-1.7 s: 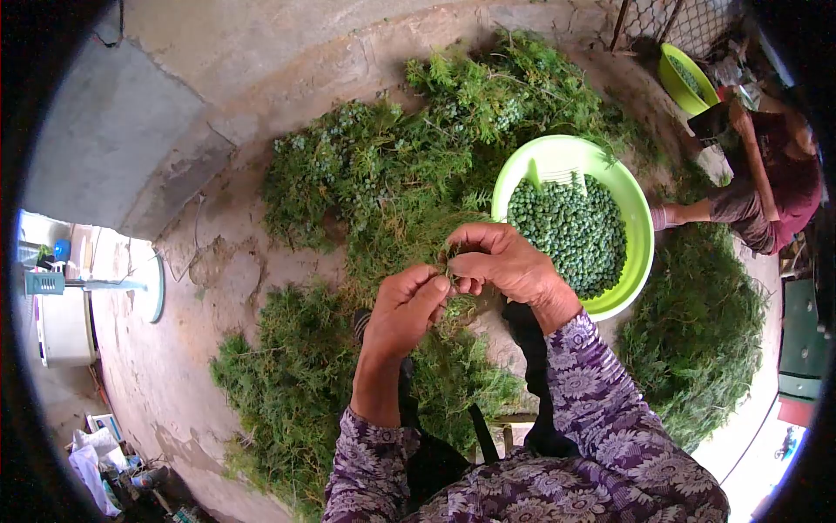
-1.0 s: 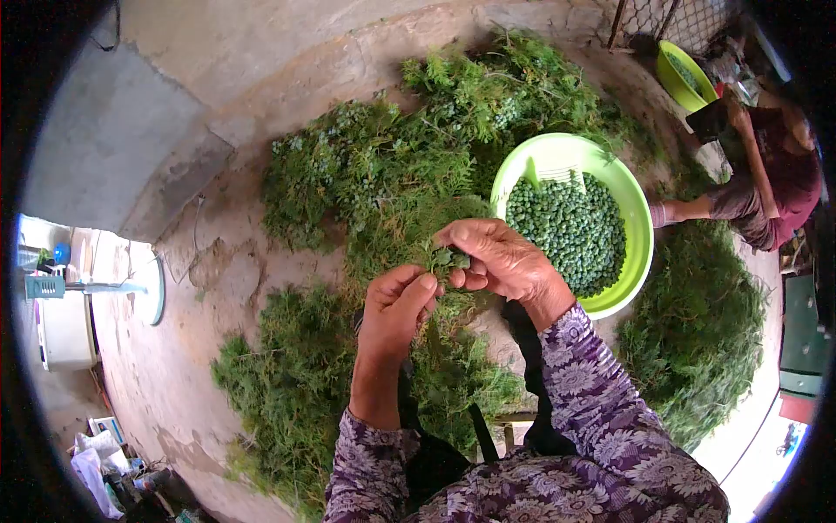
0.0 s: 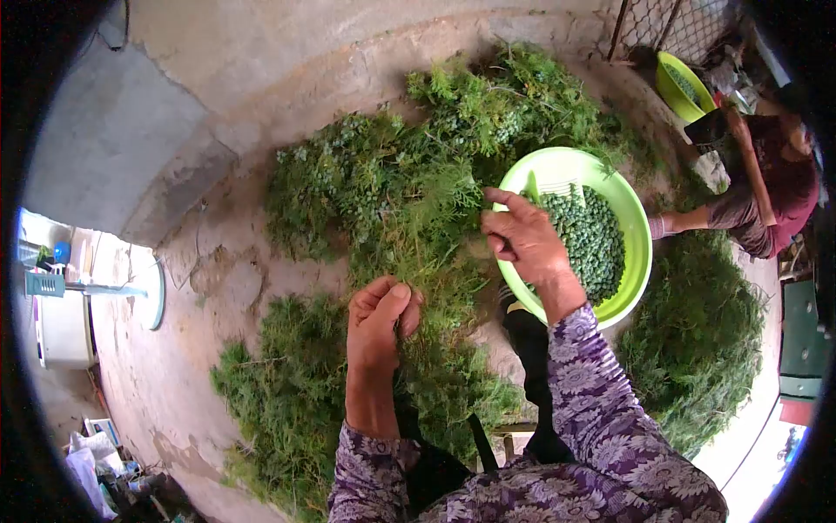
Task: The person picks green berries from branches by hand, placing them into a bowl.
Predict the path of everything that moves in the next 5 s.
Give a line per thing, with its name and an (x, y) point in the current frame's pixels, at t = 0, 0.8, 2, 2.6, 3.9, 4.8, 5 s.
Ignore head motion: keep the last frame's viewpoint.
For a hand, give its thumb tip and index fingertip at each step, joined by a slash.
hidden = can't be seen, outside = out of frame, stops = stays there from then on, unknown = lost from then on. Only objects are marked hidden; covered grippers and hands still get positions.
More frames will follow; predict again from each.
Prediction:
leafy cypress branch: (425, 255) (435, 261) (411, 268) (424, 275) (407, 301) (407, 267) (427, 245)
left hand: (401, 284)/(415, 300) (470, 334)/(472, 327) (420, 281)/(419, 267) (436, 281)/(443, 280) (340, 278)/(365, 271) (380, 262)/(378, 253) (361, 256)/(358, 248)
right hand: (489, 215)/(485, 198) (437, 256)/(441, 259) (449, 254)/(442, 241) (438, 264)/(431, 259) (570, 205)/(575, 179) (431, 318)/(425, 291) (455, 272)/(457, 254)

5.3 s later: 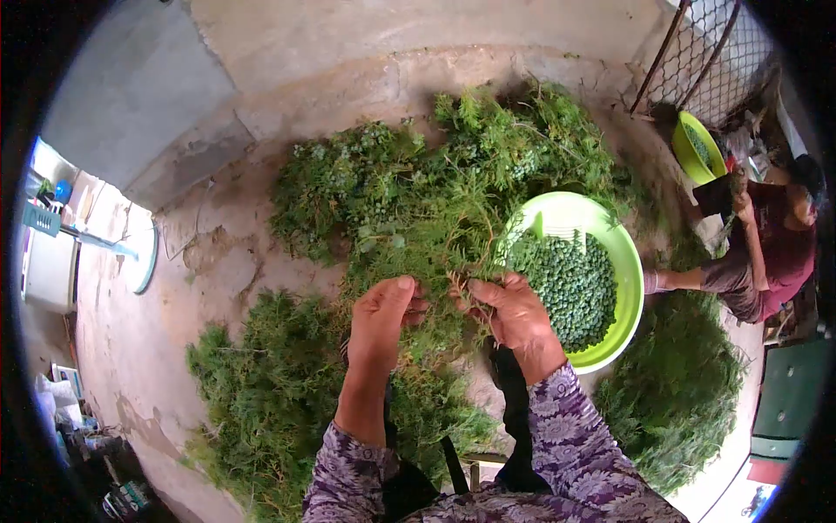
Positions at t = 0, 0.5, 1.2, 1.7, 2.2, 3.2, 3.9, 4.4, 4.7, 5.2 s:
leafy cypress branch: (438, 261) (391, 277) (423, 286) (429, 296) (427, 292) (432, 300) (436, 298) (438, 302) (439, 303) (448, 306)
handful of green berries: hidden hidden hidden hidden hidden (523, 267) (517, 279) (512, 287) (496, 292) (514, 283)
left hand: (402, 280)/(412, 282) (368, 276)/(382, 278) (424, 290)/(433, 303) (436, 305)/(430, 314) (442, 307)/(435, 316) (447, 317)/(454, 330) (458, 320)/(448, 325) (455, 324)/(451, 336) (459, 324)/(454, 335) (466, 321)/(468, 327)
right hand: (471, 285)/(466, 265) (482, 271)/(473, 258) (476, 284)/(465, 275) (506, 257)/(503, 248) (461, 289)/(457, 267) (530, 248)/(519, 247) (467, 292)/(475, 284) (506, 268)/(504, 258) (469, 310)/(465, 277) (516, 267)/(505, 267)

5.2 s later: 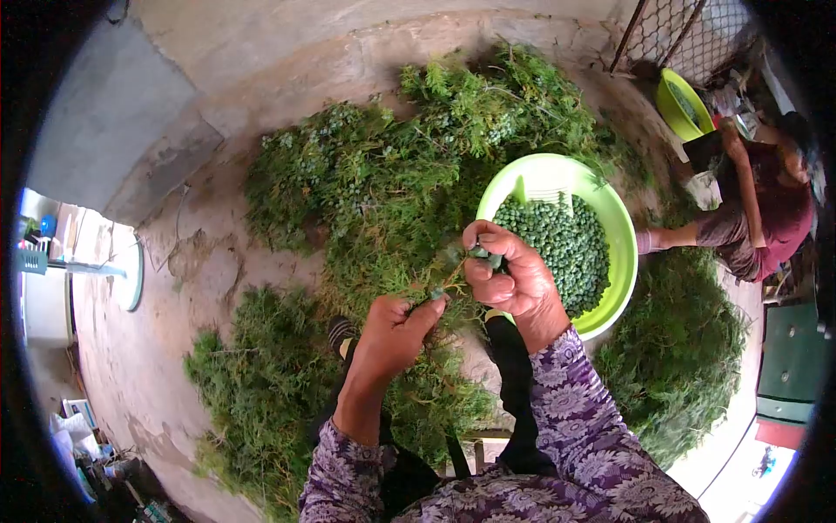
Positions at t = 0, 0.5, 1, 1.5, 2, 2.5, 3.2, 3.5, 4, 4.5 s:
leafy cypress branch: (418, 288) (411, 296) (421, 291) (427, 303) (416, 315) (337, 261) hidden hidden hidden hidden
forked cypress branch: hidden hidden hidden hidden hidden hidden hidden hidden (426, 301) (401, 352)
handful of green berries: (486, 256) (560, 215) (538, 226) (517, 236) (439, 278) (524, 245) hidden hidden hidden hidden
left hand: (439, 303)/(442, 308) (424, 313)/(423, 306) (420, 314)/(414, 312) (430, 313)/(422, 316) (418, 298)/(403, 320) (339, 284)/(331, 281) (344, 297)/(319, 272) (322, 302)/(301, 282) (317, 309)/(295, 282) (348, 327)/(351, 288)
right hand: (487, 238)/(475, 239) (560, 198)/(554, 208) (461, 251)/(459, 246) (504, 218)/(497, 214) (424, 292)/(422, 278) (516, 220)/(512, 210) (461, 265)/(468, 244) (420, 311)/(424, 296) (411, 310)/(420, 309) (367, 312)/(371, 321)

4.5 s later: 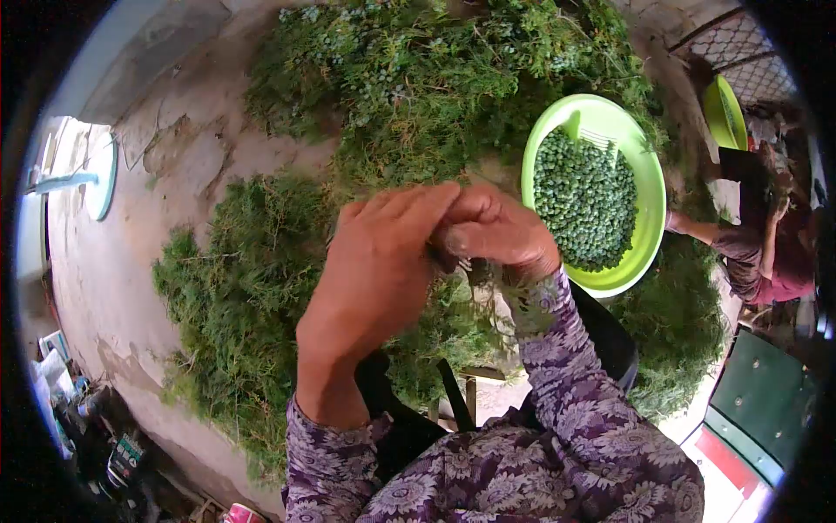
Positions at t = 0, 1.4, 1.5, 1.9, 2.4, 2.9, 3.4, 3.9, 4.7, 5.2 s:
forked cypress branch: (490, 288) outside outside outside outside outside outside outside outside (557, 500)
handful of green berries: hidden hidden hidden hidden hidden (597, 480) hidden hidden (579, 504) (580, 490)
left hand: (419, 244)/(440, 185) outside outside outside/(581, 522) outside outside outside outside outside/(519, 516) (569, 487)/(567, 477)
right hand: (452, 225)/(445, 237) (615, 514)/(634, 477) (613, 517)/(622, 492) (564, 521)/(554, 512) outside/(549, 518) (609, 477)/(602, 472) (571, 520)/(564, 499) outside (607, 495)/(576, 497) (624, 471)/(576, 480)

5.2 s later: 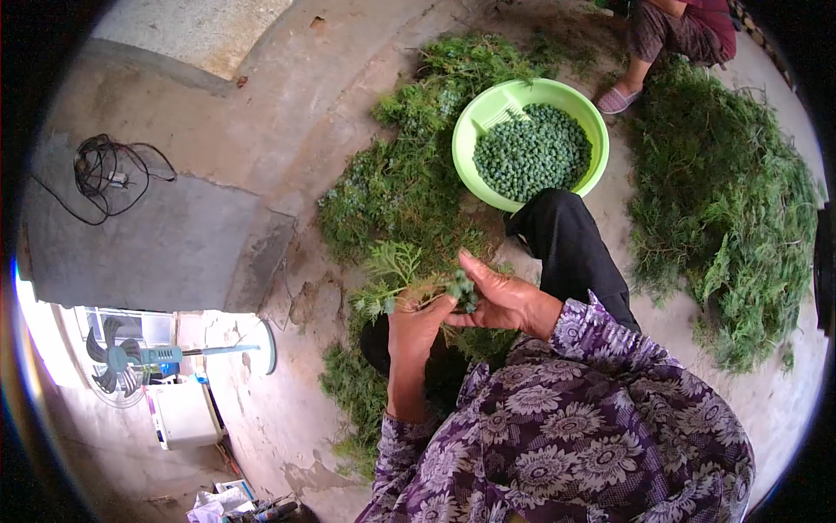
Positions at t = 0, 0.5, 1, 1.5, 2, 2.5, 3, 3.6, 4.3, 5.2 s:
forked cypress branch: (402, 285) (407, 278) (404, 281) (394, 285) (397, 282) (411, 284) (420, 283) (415, 279) (436, 283) (430, 272)
left hand: (451, 294)/(443, 285) (449, 286)/(441, 279) (444, 285)/(436, 280) (430, 286)/(424, 282) (451, 289)/(448, 281) (431, 288)/(431, 276) (437, 285)/(441, 298) (425, 280)/(425, 288) (447, 285)/(447, 286) (435, 291)/(432, 292)
right hand: (463, 250)/(437, 279) (468, 251)/(447, 276) (459, 297)/(454, 289) (498, 140)/(512, 108) (429, 292)/(415, 256) (445, 288)/(436, 287) (458, 302)/(459, 303) (462, 284)/(454, 275) (445, 272)/(439, 251) (444, 275)/(443, 271)

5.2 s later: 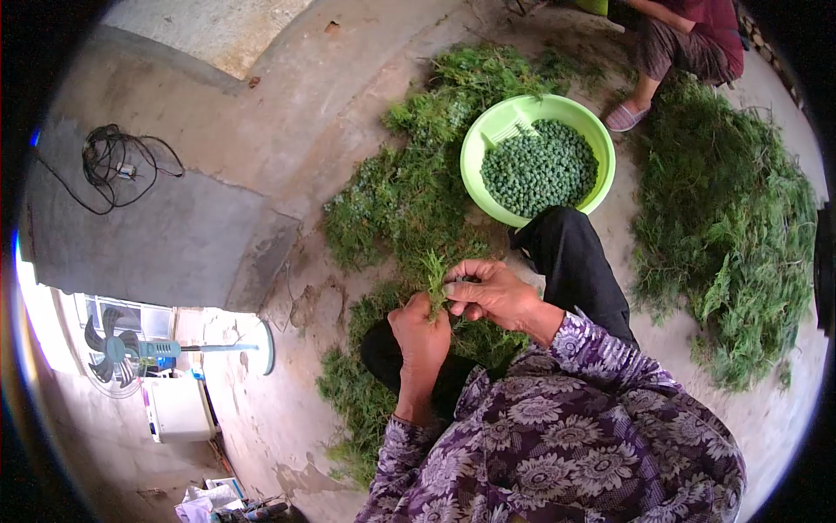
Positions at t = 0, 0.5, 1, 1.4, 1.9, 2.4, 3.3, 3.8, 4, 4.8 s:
forked cypress branch: (435, 285) (406, 289) (361, 325) (302, 348) hidden hidden hidden hidden hidden hidden
left hand: (439, 304)/(436, 305) (410, 296)/(409, 299) (295, 330)/(305, 338) (256, 342)/(264, 339) (339, 369)/(322, 364) (388, 274)/(376, 266) (432, 275)/(428, 260) (426, 263)/(414, 248) (432, 270)/(421, 256) (426, 271)/(423, 270)
right hand: (450, 289)/(448, 285) (451, 318)/(449, 316) (527, 148)/(532, 136) (538, 175)/(533, 179) (526, 180)/(522, 184) (475, 198)/(476, 205) (475, 247)/(467, 241) (438, 252)/(438, 256) (426, 246)/(430, 256) (424, 245)/(419, 252)

